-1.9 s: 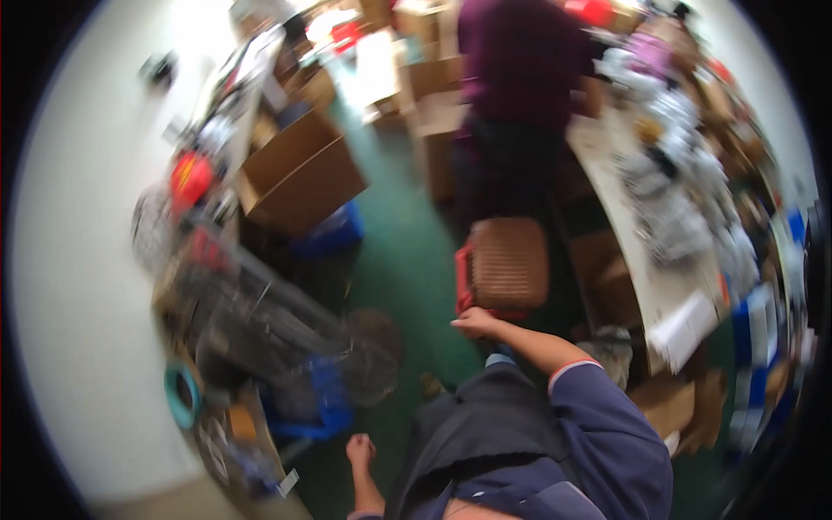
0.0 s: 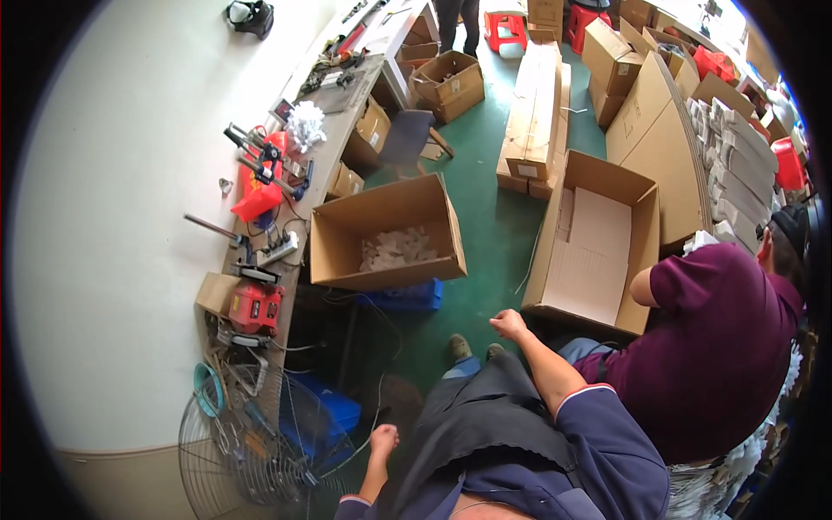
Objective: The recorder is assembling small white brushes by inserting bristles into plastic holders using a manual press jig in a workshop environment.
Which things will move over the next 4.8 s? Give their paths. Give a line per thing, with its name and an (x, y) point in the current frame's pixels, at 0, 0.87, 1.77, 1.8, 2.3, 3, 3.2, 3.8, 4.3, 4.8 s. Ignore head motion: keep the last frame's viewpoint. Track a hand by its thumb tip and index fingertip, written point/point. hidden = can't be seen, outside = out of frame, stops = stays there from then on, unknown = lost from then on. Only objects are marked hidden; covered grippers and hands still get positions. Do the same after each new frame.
dark padded wooden stool: (406, 136) (406, 136) (406, 136) (406, 136) (406, 136) (406, 136) (406, 136) (406, 136) (409, 138) (453, 131)
left hand: (396, 426)/(398, 428) (401, 318)/(402, 319) (418, 259)/(420, 259) (416, 252)/(418, 253) (468, 165)/(475, 173) (449, 127)/(453, 139) (454, 121)/(456, 131) (458, 109)/(461, 114) (402, 161)/(402, 174) (445, 151)/(456, 164)
right hand: (493, 320)/(497, 323) (491, 228)/(498, 232) (480, 141)/(490, 142) (480, 140)/(490, 140) (483, 110)/(489, 110) (453, 83)/(451, 86) (451, 84)/(451, 88) (447, 75)/(448, 77) (416, 122)/(420, 122) (452, 117)/(457, 115)

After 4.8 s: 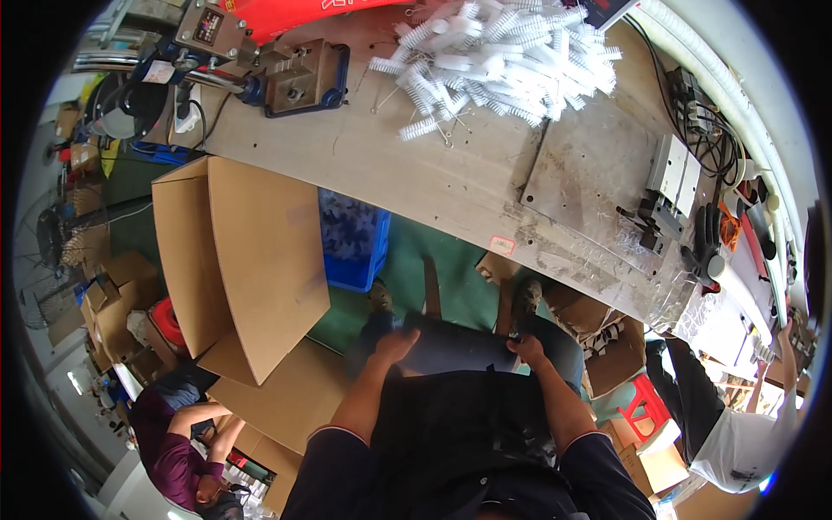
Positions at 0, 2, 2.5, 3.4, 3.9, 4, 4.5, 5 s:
left hand: (422, 327)/(406, 328) (513, 201)/(505, 194) (491, 186)/(489, 179) (489, 180)/(488, 174) (475, 167)/(471, 158) (473, 168)/(468, 157) (478, 173)/(474, 164) (510, 260)/(510, 259)

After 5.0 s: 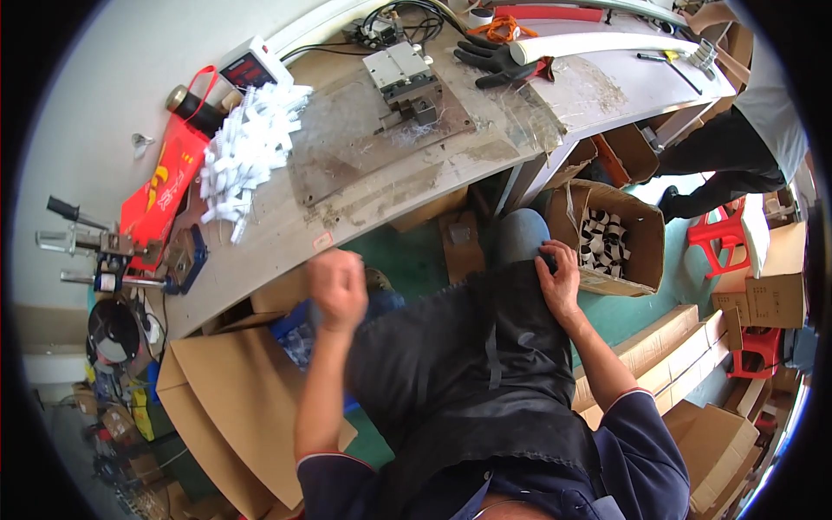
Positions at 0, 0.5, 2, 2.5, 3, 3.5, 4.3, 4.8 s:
gray foot pedal: (460, 233) (460, 233) (460, 233) (462, 243) (465, 252) stops
left hand: (357, 260)/(355, 259) (479, 363)/(477, 362) (429, 290)/(430, 285) (433, 298)/(431, 296) (445, 280)/(442, 277) (456, 272)/(457, 251) (430, 268)/(435, 256) (387, 289)/(397, 272)

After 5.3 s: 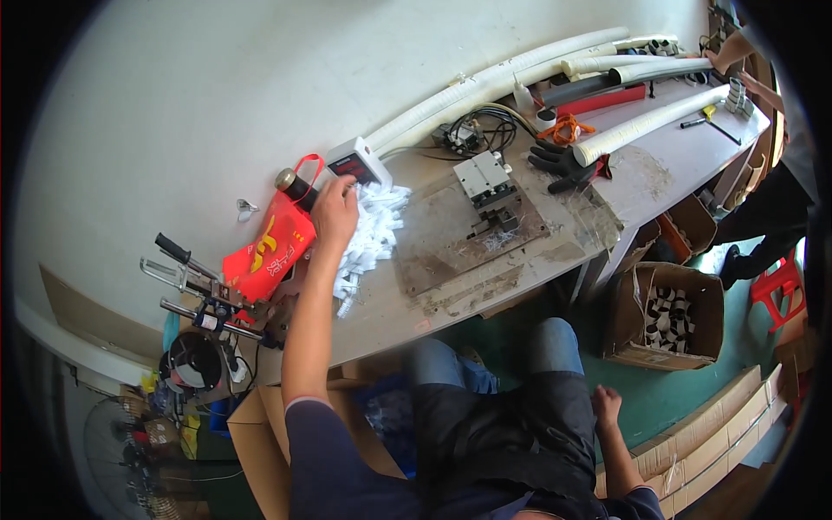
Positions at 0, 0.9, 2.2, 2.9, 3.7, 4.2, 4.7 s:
left hand: (361, 190)/(358, 177) (374, 144)/(361, 138) (382, 296)/(376, 288) (543, 442)/(546, 448) (526, 445)/(532, 457) (519, 447)/(526, 459) (510, 447)/(525, 450)
right hand: (603, 390)/(600, 392) (551, 331)/(549, 326) (563, 239)/(560, 235) (563, 241)/(559, 236) (569, 239)/(569, 235) (571, 241)/(575, 232) (564, 240)/(569, 232)

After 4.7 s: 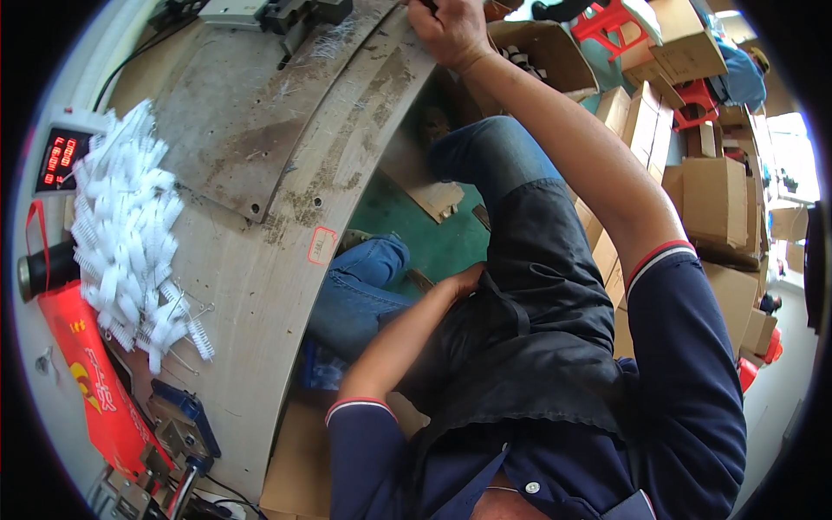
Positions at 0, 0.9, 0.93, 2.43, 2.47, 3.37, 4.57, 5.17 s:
small white wire brush: hidden hidden hidden hidden hidden hidden (292, 143) (338, 107)
left hand: (498, 281)/(508, 271) (495, 269)/(502, 247) (494, 265)/(499, 243) (187, 296)/(164, 294) (189, 297)/(165, 295) (154, 316)/(139, 316) (262, 137)/(257, 134) (318, 91)/(310, 80)
right hand: (422, 6)/outside (424, 22)/(420, 16) (419, 23)/(415, 18) (402, 20)/(402, 18) (400, 21)/(400, 19) (386, 8)/(397, 9) (346, 91)/(362, 93) (355, 105)/(369, 105)

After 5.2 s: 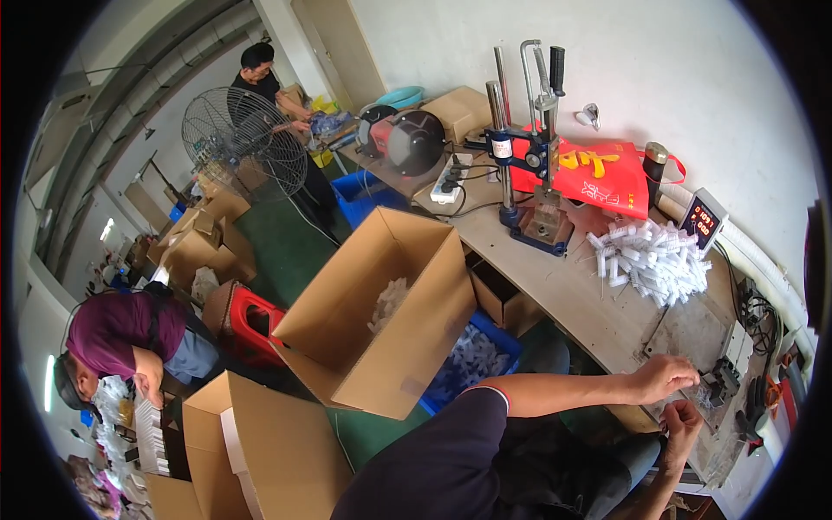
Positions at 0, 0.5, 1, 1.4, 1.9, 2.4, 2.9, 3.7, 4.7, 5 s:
small white wire brush: (676, 394) (701, 411) (701, 408) (705, 393) (708, 394) (710, 395) (712, 387) (708, 371) (634, 275) (624, 270)
small white wire brush: hidden (661, 333) (654, 311) (654, 310) (654, 310) (654, 310) (654, 310) (654, 310) (654, 310) (646, 312)
left hand: (687, 383)/(692, 380) (655, 367)/(662, 362) (638, 335)/(655, 331) (670, 348)/(682, 344) (670, 344)/(679, 340) (670, 345)/(681, 338) (673, 348)/(681, 340) (686, 368)/(694, 364) (627, 291)/(630, 278) (622, 290)/(625, 278)
right hand: (673, 403)/(670, 411) (697, 431)/(692, 438) (694, 424)/(692, 427) (700, 407)/(698, 411) (701, 408)/(699, 413) (705, 407)/(701, 413) (704, 405)/(698, 416) (704, 404)/(699, 412) (640, 334)/(648, 335) (641, 333)/(640, 335)

